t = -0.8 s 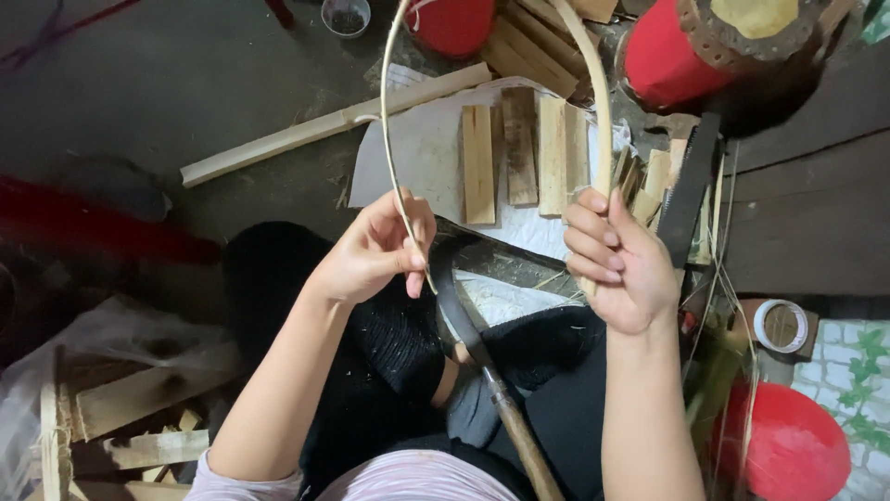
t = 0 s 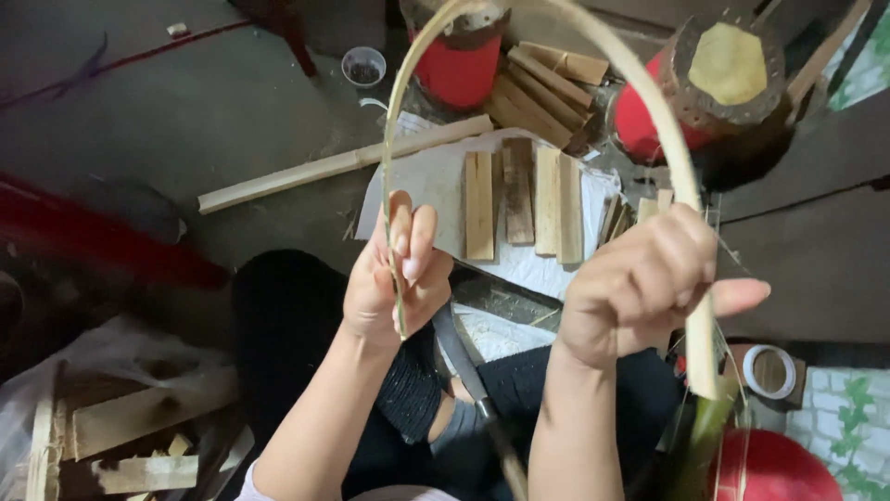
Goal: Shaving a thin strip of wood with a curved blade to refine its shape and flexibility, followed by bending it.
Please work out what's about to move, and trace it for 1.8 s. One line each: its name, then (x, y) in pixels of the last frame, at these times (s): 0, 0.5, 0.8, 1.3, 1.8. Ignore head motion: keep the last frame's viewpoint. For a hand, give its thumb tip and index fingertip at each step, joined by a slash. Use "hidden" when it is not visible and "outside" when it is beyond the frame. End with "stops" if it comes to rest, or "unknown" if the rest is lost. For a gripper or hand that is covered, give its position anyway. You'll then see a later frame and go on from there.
thin flexible bamboo strip: (559, 7) (558, 4) (578, 5) (518, 159) (472, 377)
left hand: (382, 269)/(395, 241) (428, 239)/(437, 217) (456, 225)/(462, 212) (321, 381)/(326, 358) (328, 345)/(327, 328)
right hand: (759, 292)/(709, 274) (668, 273)/(645, 247) (629, 238)/(624, 233) (801, 387)/(762, 364) (682, 445)/(645, 419)

